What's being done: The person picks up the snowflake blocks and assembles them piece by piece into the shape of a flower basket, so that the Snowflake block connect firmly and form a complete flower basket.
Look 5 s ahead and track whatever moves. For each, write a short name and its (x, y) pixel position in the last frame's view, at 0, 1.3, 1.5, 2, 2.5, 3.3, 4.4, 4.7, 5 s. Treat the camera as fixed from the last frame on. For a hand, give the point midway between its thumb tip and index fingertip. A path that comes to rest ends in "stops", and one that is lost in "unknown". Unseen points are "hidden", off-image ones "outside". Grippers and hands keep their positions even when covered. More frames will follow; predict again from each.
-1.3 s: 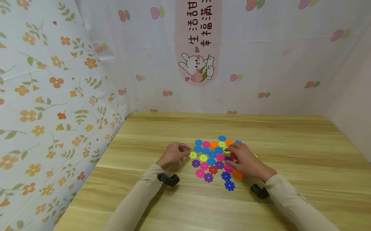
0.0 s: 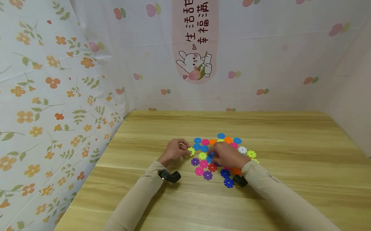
yellow snowflake block: (191, 151) (205, 151) (206, 151) (206, 150) stops
light blue snowflake block: (210, 158) (218, 147) (216, 146) (213, 147) (212, 146) (209, 145) (207, 142) (205, 141) (209, 142)
left hand: (192, 152) (207, 150) (208, 149) (208, 148) (209, 147) (206, 146) (205, 144) (207, 142) (208, 143)
right hand: (211, 160) (218, 148) (218, 147) (216, 146) (215, 146) (216, 145) (221, 155) (222, 153) (221, 149)

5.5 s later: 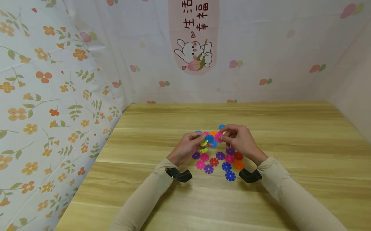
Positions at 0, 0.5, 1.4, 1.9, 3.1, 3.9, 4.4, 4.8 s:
yellow snowflake block: (204, 142) (202, 139) (207, 146) (205, 143) (204, 138) (198, 139) stops
light blue snowflake block: (210, 139) (210, 139) (212, 139) (212, 140) (211, 138) (200, 135) (198, 136) hidden
pink snowflake block: (219, 137) (218, 137) (216, 139) (218, 139) (218, 137) (211, 137) stops
purple snowflake block: (220, 156) (220, 156) (220, 156) (220, 156) (220, 156) (220, 155) (221, 149) (221, 136)
left hand: (210, 138) (209, 137) (213, 141) (215, 142) (219, 139) (214, 137) stops
right hand: (221, 137) (220, 137) (218, 137) (220, 139) (221, 136) (221, 158) (222, 151) (224, 138)

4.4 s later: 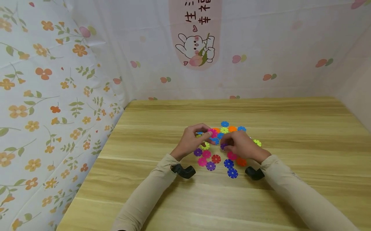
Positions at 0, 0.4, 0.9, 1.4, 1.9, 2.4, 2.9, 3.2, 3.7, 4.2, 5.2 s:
light blue snowflake block: (201, 133) hidden hidden hidden hidden hidden (202, 138) (203, 139) (205, 141) (204, 140) hidden
purple snowflake block: (223, 146) (224, 134) (223, 134) (222, 134) (217, 135) (213, 136) (215, 135) (216, 136) stops
pink snowflake block: (232, 155) (232, 155) (232, 155) (232, 155) (232, 155) (232, 155) (231, 155) (231, 154) (228, 142) (227, 137) (225, 137)
left hand: (215, 134) (216, 133) (216, 132) (219, 132) (214, 131) (212, 132) (218, 136) (218, 137) (221, 139) stops
right hand: (225, 148) (226, 135) (225, 135) (224, 135) (227, 139) (234, 157) (232, 157) (232, 156) (231, 143) (230, 139) (227, 139)

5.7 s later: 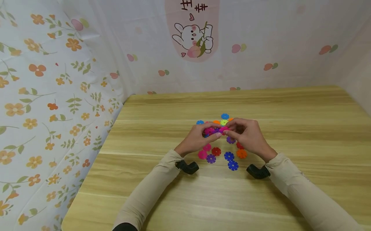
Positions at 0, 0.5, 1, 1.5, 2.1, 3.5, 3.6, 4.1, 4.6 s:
pink snowflake block: (209, 131) (208, 131) (204, 129) (201, 129) hidden (210, 134) (210, 135) (200, 131) (199, 133)
purple snowflake block: (216, 132) (215, 131) (210, 127) hidden hidden hidden hidden (205, 129) (205, 131)
pink snowflake block: (224, 130) (223, 130) (218, 127) (216, 126) (217, 126) (221, 126) (220, 126) (211, 123) (212, 125)
orange snowflake block: (242, 153) (242, 153) (242, 153) (242, 153) (244, 153) (228, 126) (226, 126) (217, 125) (218, 129)
left hand: (224, 131) (223, 131) (219, 128) (216, 127) (218, 127) (224, 125) (222, 126) (213, 123) (214, 124)
right hand: (226, 132) (226, 133) (236, 145) (243, 156) (245, 155) (228, 129) (228, 129) (230, 148) (229, 156)

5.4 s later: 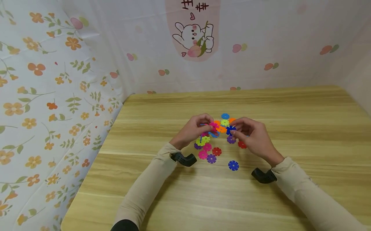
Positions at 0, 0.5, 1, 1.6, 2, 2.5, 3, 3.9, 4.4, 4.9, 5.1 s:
yellow snowflake block: (200, 141) hidden hidden (207, 147) (210, 150) (208, 148) (205, 150) (200, 148) stops
light blue snowflake block: hidden hidden hidden hidden (209, 145) (206, 143) (204, 145) (200, 144) stops
pink snowflake block: (213, 126) (214, 125) (214, 126) (216, 127) (213, 128) (214, 123) (213, 124) (211, 128) (209, 131) (207, 127) (206, 126)
dark blue snowflake block: (231, 130) (232, 129) (232, 129) (231, 129) (229, 127) (230, 126) (228, 127) (225, 129) (225, 133) (223, 132) (222, 130)
red snowflake block: (242, 144) (242, 144) (242, 144) (242, 144) (242, 144) (242, 144) (242, 144) (243, 144) (246, 144) (250, 142) (252, 143)
left hand: (217, 127) (221, 128) (221, 129) (223, 130) (225, 129) (223, 121) (225, 124) (221, 123) (221, 127) (223, 130) (221, 130)
right hand: (233, 130) (236, 130) (235, 130) (234, 130) (232, 127) (234, 124) (232, 126) (241, 149) (244, 148) (250, 147) (252, 147)

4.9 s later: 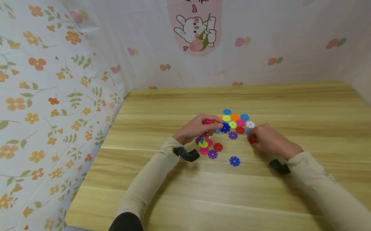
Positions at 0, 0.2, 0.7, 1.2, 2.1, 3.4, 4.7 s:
dark blue snowflake block: (225, 128) (224, 126) (223, 124) (226, 127) (227, 129) (219, 122) (220, 119)
red snowflake block: (252, 139) (254, 139) (245, 139) (236, 128) (233, 131) (226, 123) (233, 126)
dark blue snowflake block: (235, 161) (235, 161) (235, 161) (235, 161) (235, 161) (237, 146) hidden
left hand: (225, 126) (223, 126) (222, 125) (225, 126) (227, 129) (217, 120) (221, 121)
right hand: (252, 143) (255, 143) (247, 139) (237, 127) (234, 129) (238, 148) (235, 129)

